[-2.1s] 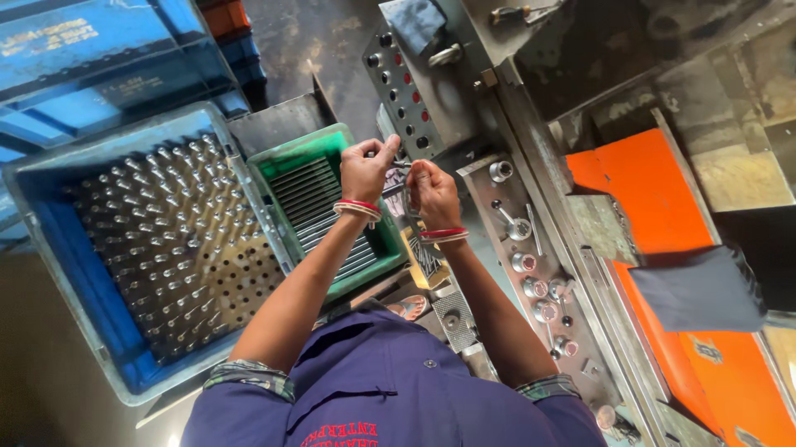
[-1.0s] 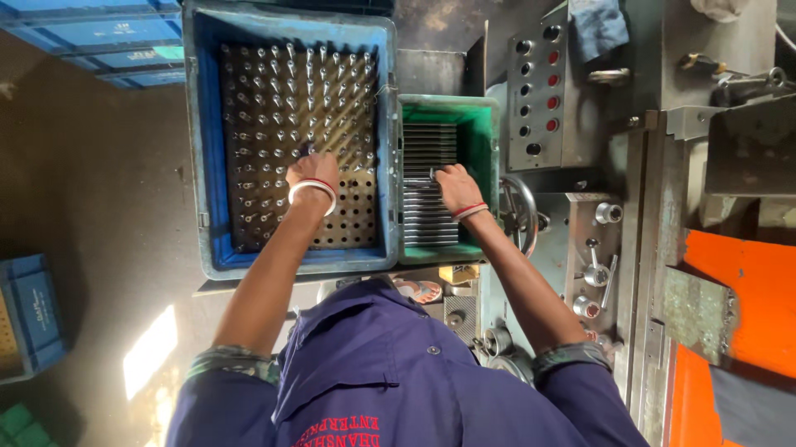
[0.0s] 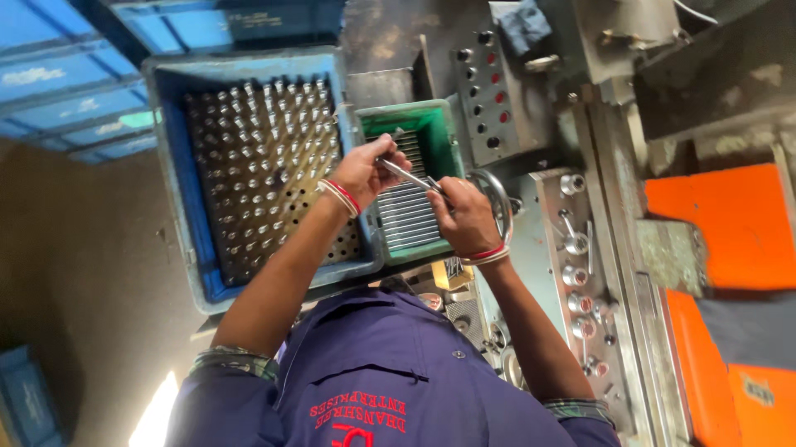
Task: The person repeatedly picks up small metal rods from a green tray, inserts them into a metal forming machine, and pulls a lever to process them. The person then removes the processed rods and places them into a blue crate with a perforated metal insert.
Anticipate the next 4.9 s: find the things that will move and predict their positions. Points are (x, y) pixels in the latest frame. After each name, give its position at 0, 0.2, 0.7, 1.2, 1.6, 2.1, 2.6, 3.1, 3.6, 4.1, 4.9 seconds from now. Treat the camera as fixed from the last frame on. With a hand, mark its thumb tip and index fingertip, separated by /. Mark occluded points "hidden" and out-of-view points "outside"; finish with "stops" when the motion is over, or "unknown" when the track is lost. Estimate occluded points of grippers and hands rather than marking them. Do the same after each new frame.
small steel rod: (405, 174) (424, 181) (433, 179) (437, 186) (439, 181) (448, 197) (448, 212) (450, 202) (368, 226) (635, 248) hidden
small hex key: (434, 185) (440, 193) (472, 205) (463, 218) (474, 229) (475, 237) hidden hidden hidden hidden hidden
left hand: (382, 135)/(388, 149) (410, 135)/(419, 148) (467, 172)/(449, 191) (472, 181)/(459, 200) (475, 182)/(459, 200) (487, 204)/(465, 221) (483, 206)/(457, 223) (478, 205)/(460, 214) (391, 188)/(394, 189) (708, 229)/(699, 235) outside
right hand: (431, 194)/(443, 198) (434, 203)/(445, 207) (474, 226)/(474, 221) (465, 232)/(457, 240) (478, 248)/(472, 237) (475, 257)/(481, 247) (466, 259)/(460, 259) (475, 253)/(467, 286) (497, 343)/(484, 358) (652, 446)/outside outside

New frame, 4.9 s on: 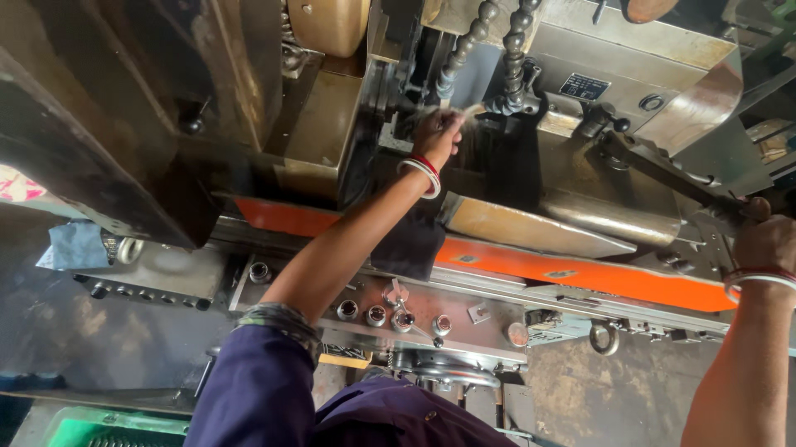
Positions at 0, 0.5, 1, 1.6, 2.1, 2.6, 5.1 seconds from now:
small steel rod: hidden hidden hidden (453, 170) (462, 160) (457, 159) (451, 112)
long dark machine lever: (678, 180) (672, 178) (673, 179) (674, 180) hidden hidden (658, 165)
left hand: (463, 114)/(463, 117) (461, 160)/(460, 162) (458, 163)/(458, 164) (459, 108)/(459, 121) (449, 93)/(454, 105) (449, 96)/(452, 117) (435, 107)/(443, 104)
right hand: (761, 209)/(763, 234) (761, 201)/(752, 210) (761, 197)/(745, 203) (758, 203)/(752, 202) unknown

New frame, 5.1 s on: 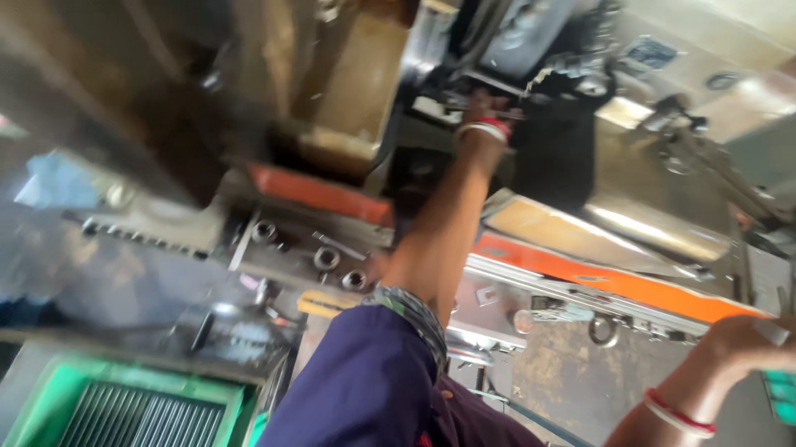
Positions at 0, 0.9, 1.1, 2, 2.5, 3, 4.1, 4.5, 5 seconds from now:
small steel rod: hidden (126, 292) (114, 319) hidden hidden hidden hidden hidden hidden
small hex key: hidden hidden (151, 311) (85, 420) outside outside outside hidden hidden
left hand: (479, 75)/(488, 72) (131, 265)/(142, 271) (122, 290)/(143, 311) outside outside outside outside outside outside
right hand: (760, 311)/(783, 313) (225, 303)/(233, 296) (161, 306)/(173, 320) outside outside outside outside outside outside

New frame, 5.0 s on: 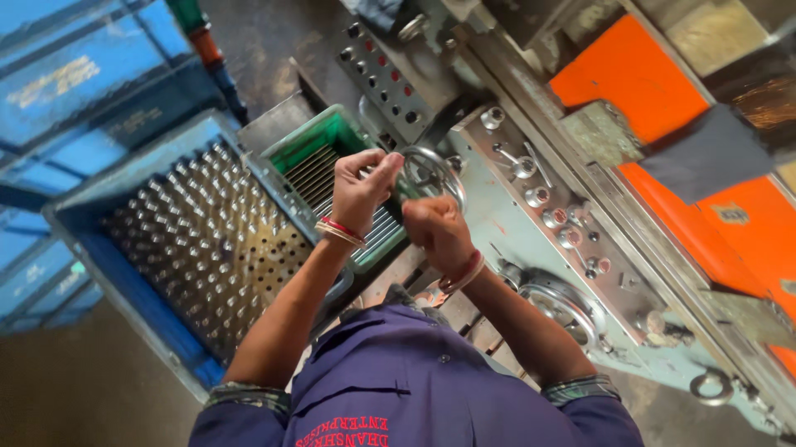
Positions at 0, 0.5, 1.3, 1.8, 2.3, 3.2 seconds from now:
small steel rod: (367, 171) (332, 222) (359, 212) (563, 105) (774, 106) hidden
left hand: (394, 156)/(389, 182) (322, 176)/(326, 185) (362, 163)/(364, 163) (608, 53)/(607, 52) outside (760, 129)/(751, 132)
right hand: (412, 206)/(427, 233) (471, 247)/(468, 269) (500, 260)/(499, 264) (722, 309)/(735, 317) outside outside

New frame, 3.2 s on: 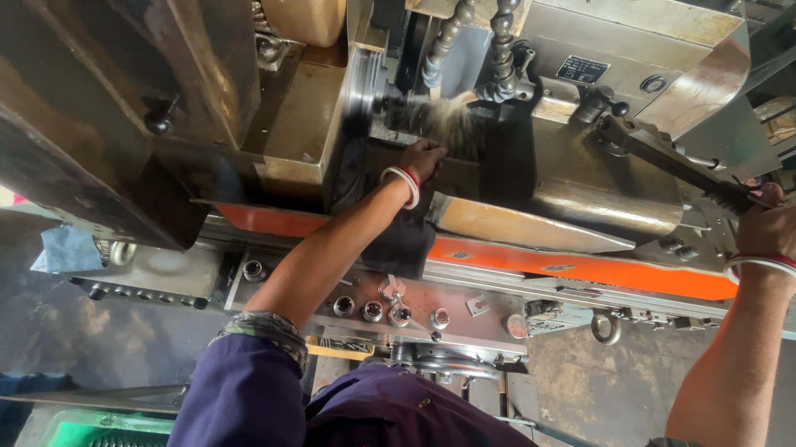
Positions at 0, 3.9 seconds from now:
left hand: (449, 145)/(447, 149) (414, 89)/(419, 87)

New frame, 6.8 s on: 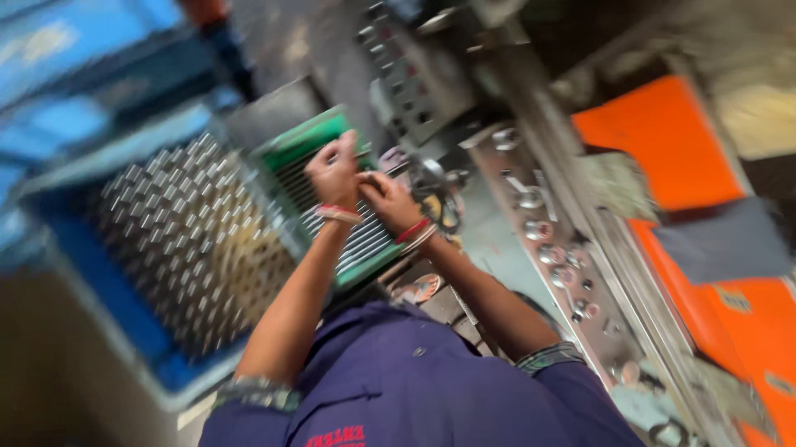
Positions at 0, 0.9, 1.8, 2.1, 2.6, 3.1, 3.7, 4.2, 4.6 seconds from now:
small steel rod: hidden (306, 201) (347, 224) (347, 221) (343, 224) (356, 234) (294, 250) (419, 214) (734, 162)
small hex key: (363, 175) (310, 185) (363, 241) (388, 242) (369, 253) hidden hidden hidden hidden
left hand: (346, 131)/(353, 152) (264, 212)/(254, 225) (328, 170)/(341, 179) (380, 215)/(367, 217) (371, 220)/(368, 239) (394, 234)/(395, 247) (291, 200)/(293, 196) (459, 162)/(459, 166) outside
right hand: (361, 187)/(354, 183) (309, 192)/(303, 185) (354, 259)/(373, 257) (387, 260)/(390, 263) (384, 268)/(383, 257) (395, 286)/(414, 314) (497, 375)/(482, 391) (554, 425)/(562, 429) outside

